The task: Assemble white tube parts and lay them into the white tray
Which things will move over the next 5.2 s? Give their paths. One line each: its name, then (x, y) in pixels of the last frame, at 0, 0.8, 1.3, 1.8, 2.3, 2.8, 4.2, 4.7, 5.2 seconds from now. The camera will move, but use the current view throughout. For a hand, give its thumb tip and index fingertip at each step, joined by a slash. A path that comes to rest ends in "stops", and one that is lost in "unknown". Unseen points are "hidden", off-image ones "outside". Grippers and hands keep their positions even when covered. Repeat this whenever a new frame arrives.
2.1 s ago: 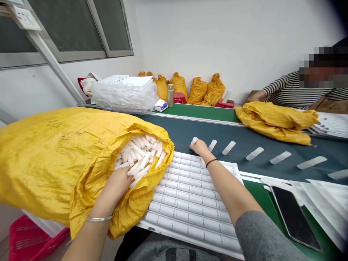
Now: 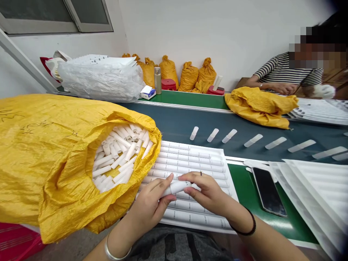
plain white tube part: (166, 190) (209, 139) stops
printed white tube part: (181, 186) (208, 147) stops
plain white tube part: hidden (133, 148) (152, 168) (164, 174) (174, 177) (173, 182) (210, 143) stops
printed white tube part: hidden hidden (219, 161) (212, 165) (197, 174) (188, 178) (186, 144) stops
plain white tube part: hidden hidden hidden hidden hidden hidden (145, 179) (164, 187) (161, 193)
printed white tube part: hidden hidden hidden hidden hidden hidden (221, 164) (184, 182) (181, 189)
left hand: (171, 196)/(175, 174) (135, 153)/(135, 149) (152, 168)/(153, 158) (162, 180)/(164, 169) (174, 183)/(178, 170) (176, 189)/(179, 171) (148, 179)/(150, 169) (161, 189)/(169, 171) (166, 198)/(168, 174)
right hand: (184, 191)/(177, 181) (195, 140)/(197, 141) (222, 163)/(217, 160) unknown

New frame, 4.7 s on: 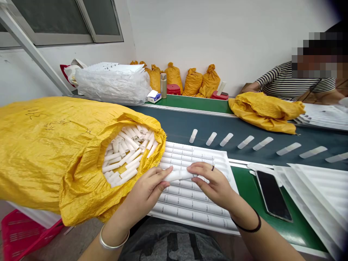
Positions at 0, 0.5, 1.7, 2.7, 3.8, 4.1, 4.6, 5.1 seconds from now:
plain white tube part: (170, 176) (168, 182) (163, 180) (205, 140) stops
printed white tube part: (188, 173) (186, 178) (172, 177) (199, 151) stops
plain white tube part: hidden hidden hidden (131, 163) (164, 192) (155, 209) (140, 229) outside
printed white tube part: hidden hidden hidden (224, 170) (185, 188) (177, 198) (166, 215) (156, 230)
left hand: (166, 182)/(174, 167) (171, 190)/(173, 170) (164, 187)/(166, 171) (131, 167)/(130, 162) (169, 193)/(173, 180) (161, 198)/(170, 187) (159, 207)/(163, 195) (151, 217)/(148, 187)
right hand: (195, 178)/(188, 171) (195, 183)/(188, 174) (175, 178)/(171, 171) (229, 173)/(225, 174) (192, 189)/(186, 179) (186, 188)/(180, 187) (181, 207)/(174, 194) (176, 212)/(168, 199)

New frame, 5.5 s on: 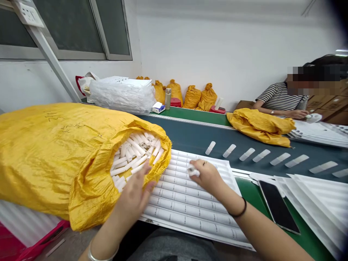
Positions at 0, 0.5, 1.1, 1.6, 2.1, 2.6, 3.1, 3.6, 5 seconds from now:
plain white tube part: (191, 170) (213, 145) stops
printed white tube part: (196, 173) (211, 151) stops
plain white tube part: hidden hidden (192, 173) (193, 197) (191, 198) (187, 189) (193, 145) (231, 146) (231, 146)
printed white tube part: hidden hidden (238, 183) (217, 200) (207, 196) (201, 186) (197, 151) (227, 153) (227, 153)
left hand: (152, 184)/(149, 163) (136, 178)/(136, 178) (169, 182)/(172, 174) (174, 188)/(166, 177) (173, 197)/(179, 185) (173, 196)/(183, 183) (153, 169)/(151, 158) unknown
right hand: (191, 169)/(189, 166) (199, 148)/(203, 148) (234, 189)/(233, 184) (201, 197)/(196, 183) (202, 191)/(197, 182) (198, 193)/(193, 180) (193, 155)/(193, 153) (209, 157)/(210, 156) (194, 190)/(190, 181)

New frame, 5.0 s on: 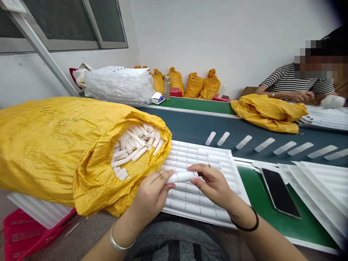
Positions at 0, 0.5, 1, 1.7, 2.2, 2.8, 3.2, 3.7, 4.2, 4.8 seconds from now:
plain white tube part: (171, 178) (197, 131) (232, 134) stops
printed white tube part: (188, 175) (191, 136) (228, 141) stops
plain white tube part: hidden hidden hidden (153, 157) (169, 169) (170, 167) (162, 172) (166, 175) (209, 127) (215, 133)
printed white tube part: hidden hidden hidden (206, 148) (189, 164) (183, 162) (181, 166) (180, 171) (205, 132) (211, 141)
right hand: (192, 179)/(188, 171) (196, 139)/(197, 138) (206, 141)/(208, 140) (198, 158)/(194, 153) (194, 170)/(186, 161) (189, 162)/(184, 167) (194, 174)/(188, 165) (187, 177)/(182, 169) (198, 137)/(201, 136) (220, 161)/(214, 159)

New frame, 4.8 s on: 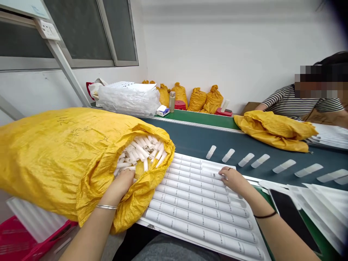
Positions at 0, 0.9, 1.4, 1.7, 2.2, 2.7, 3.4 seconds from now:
plain white tube part: (129, 170) hidden hidden (166, 206) (211, 148) (236, 154) (236, 154)
printed white tube part: (217, 176) hidden hidden (181, 198) (208, 153) (231, 159) (231, 159)
plain white tube part: hidden hidden hidden hidden hidden (157, 174) (170, 186)
printed white tube part: hidden hidden hidden hidden hidden (212, 170) (190, 185)
left hand: (137, 179)/(136, 176) (171, 197)/(179, 183) (167, 195)/(171, 185) (169, 196)/(170, 183) (132, 171)/(133, 170) (157, 177)/(160, 169) (169, 193)/(172, 176)
right hand: (225, 178)/(219, 175) (197, 197)/(190, 188) (199, 196)/(194, 189) (188, 185)/(183, 178) (206, 153)/(209, 153) (214, 175)/(211, 171) (197, 188)/(192, 179)

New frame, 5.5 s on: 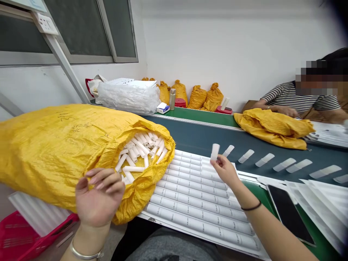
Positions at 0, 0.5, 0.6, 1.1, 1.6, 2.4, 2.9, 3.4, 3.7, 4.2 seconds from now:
plain white tube part: (216, 148) (214, 143) (216, 143) (232, 147) stops
printed white tube part: (214, 157) (210, 150) (211, 149) (230, 154) stops
plain white tube part: hidden hidden hidden (146, 161) (168, 175) (174, 183) (176, 183) (195, 149) (217, 145) (220, 146)
printed white tube part: hidden hidden hidden (222, 175) (194, 191) (196, 182) (191, 184) (202, 156) (213, 152) (215, 153)
left hand: (90, 175)/(112, 180) (124, 168)/(120, 162) (130, 166)/(129, 161) (145, 163)/(145, 156) (168, 181)/(169, 171) (175, 191)/(179, 180) (173, 190)/(183, 177) (151, 164)/(150, 155) (130, 160)/(129, 162) (158, 165)/(162, 158)
right hand: (212, 160)/(213, 159) (209, 150)/(210, 150) (210, 151)/(213, 150) (226, 179)/(222, 175) (197, 194)/(195, 187) (203, 188)/(196, 178) (193, 187)/(188, 178) (200, 160)/(201, 157) (210, 150)/(214, 151) (213, 177)/(210, 175)

